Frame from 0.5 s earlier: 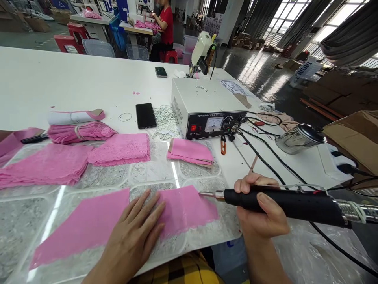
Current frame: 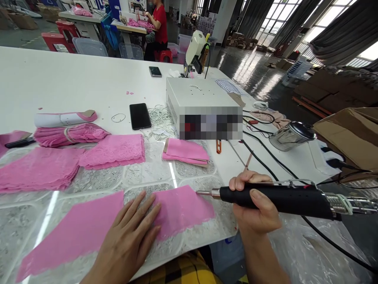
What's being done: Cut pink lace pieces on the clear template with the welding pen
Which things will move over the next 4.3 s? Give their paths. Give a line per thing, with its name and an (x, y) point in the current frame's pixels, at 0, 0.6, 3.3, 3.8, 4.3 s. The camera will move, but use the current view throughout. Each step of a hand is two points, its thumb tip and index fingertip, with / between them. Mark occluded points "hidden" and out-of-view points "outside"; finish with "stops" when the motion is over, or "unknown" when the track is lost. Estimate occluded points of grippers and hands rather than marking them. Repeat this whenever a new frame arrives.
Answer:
black welding pen: (278, 200) (290, 207) hidden hidden (231, 191)
pink layered fabric piece: (180, 209) (180, 209) (179, 209) (174, 221) (89, 238)
left hand: (155, 225)/(162, 204) (155, 225)/(163, 204) (218, 226)/(211, 224) (175, 192)/(179, 194) (50, 243)/(59, 237)
right hand: (255, 193)/(256, 186) (265, 199)/(263, 190) unknown

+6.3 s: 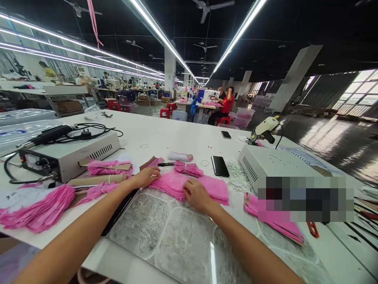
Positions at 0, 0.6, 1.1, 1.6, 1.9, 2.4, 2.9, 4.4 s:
pink lace piece: hidden hidden hidden (206, 184) (205, 186) (197, 223) (205, 223) (255, 248)
pink lace piece: hidden hidden hidden (207, 186) (206, 188) (192, 231) (201, 233) (192, 228)
left hand: (163, 175)/(163, 173) (157, 184)/(155, 187) (203, 193)/(201, 188) (202, 185)/(201, 180) (192, 186)/(194, 189) (173, 233)/(173, 242) (197, 249)/(204, 239) (247, 265)/(255, 270)
right hand: (185, 189)/(183, 191) (186, 194)/(182, 190) (219, 196)/(214, 193) (220, 191)/(215, 189) (221, 199)/(214, 198) (222, 238)/(214, 244) (203, 203)/(203, 206) (314, 278)/(311, 282)

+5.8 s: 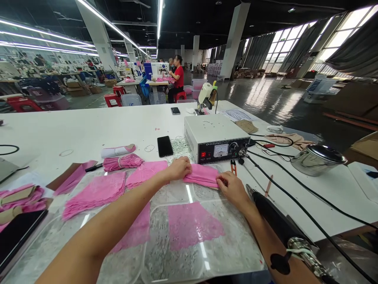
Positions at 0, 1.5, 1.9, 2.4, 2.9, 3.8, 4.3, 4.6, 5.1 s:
pink mesh piece: (202, 173) (190, 223) (191, 221) (192, 220) (199, 229) (201, 223) stops
pink mesh piece: (202, 171) (186, 224) (186, 222) (186, 222) (189, 221) (147, 236) (137, 232) (127, 231) (126, 232)
left hand: (194, 172)/(193, 167) (176, 237)/(174, 245) (175, 236)/(175, 244) (177, 238)/(176, 243) (183, 235)/(183, 242) (142, 231)/(138, 237) (123, 232)/(125, 238) (112, 231)/(115, 237) (109, 230)/(113, 234)
right hand: (218, 178)/(216, 180) (196, 245)/(191, 248) (191, 240)/(187, 246) (191, 239)/(188, 249) (202, 232)/(196, 230) (160, 217)/(156, 217) (160, 214)/(159, 217) (149, 205)/(145, 208) (153, 227)/(148, 231)

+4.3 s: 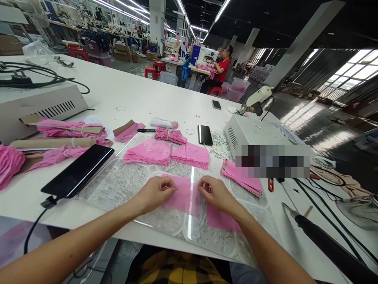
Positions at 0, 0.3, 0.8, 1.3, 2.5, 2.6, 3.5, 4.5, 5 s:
black welding pen: (331, 248) (331, 248) (331, 248) (331, 248) (331, 248) (331, 248) hidden outside outside
pink mesh piece: (183, 194) (174, 190) (172, 190) (171, 190) (168, 185) stops
left hand: (177, 189)/(173, 194) (166, 185)/(163, 190) (159, 182)/(159, 187) (158, 182)/(160, 185) (183, 207)/(189, 205) (201, 219)/(210, 216) (232, 222)/(244, 218) (237, 223)/(245, 219) (237, 224)/(247, 221)
right hand: (201, 189)/(199, 191) (192, 177)/(189, 179) (195, 196)/(190, 198) (194, 200)/(190, 203) (239, 202)/(234, 203) (251, 208)/(247, 209) unknown

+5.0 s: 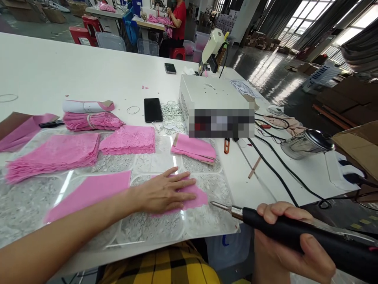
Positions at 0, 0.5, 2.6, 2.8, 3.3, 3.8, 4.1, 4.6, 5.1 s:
black welding pen: (307, 239) (307, 238) (218, 254) (206, 258) (193, 251) (191, 256) (170, 246) (135, 234) (142, 229)
left hand: (184, 206)/(197, 198) (185, 206)/(197, 198) (149, 203)/(169, 203) (149, 202)/(170, 203) (148, 202)/(169, 205) (142, 200)/(166, 195) (98, 215)/(120, 200) (96, 229)/(116, 210) (102, 232)/(121, 212)
right hand: (303, 236)/(288, 215) (296, 231)/(282, 212) (232, 241)/(219, 223) (218, 243)/(205, 225) (205, 238)/(195, 221) (205, 238)/(196, 223) (191, 228)/(183, 211) (162, 223)/(155, 205) (165, 221)/(158, 202)

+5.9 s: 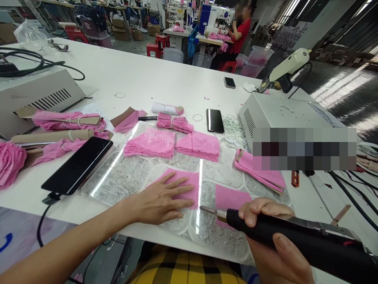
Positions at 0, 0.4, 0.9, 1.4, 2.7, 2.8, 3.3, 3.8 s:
black welding pen: (301, 241) (299, 241) (300, 240) (296, 239) (226, 221) (213, 217) (179, 213) (174, 211)
left hand: (180, 216)/(194, 205) (181, 216)/(194, 205) (182, 216)/(194, 205) (181, 217)/(194, 205) (139, 187)/(159, 188) (139, 186)/(159, 188) (142, 187)/(159, 190) (142, 187)/(158, 190)
right hand: (280, 236)/(267, 214) (277, 234)/(266, 213) (278, 236)/(266, 214) (272, 231)/(262, 211) (218, 211)/(210, 194) (205, 210)/(198, 193) (169, 205)/(164, 192) (164, 203)/(159, 196)

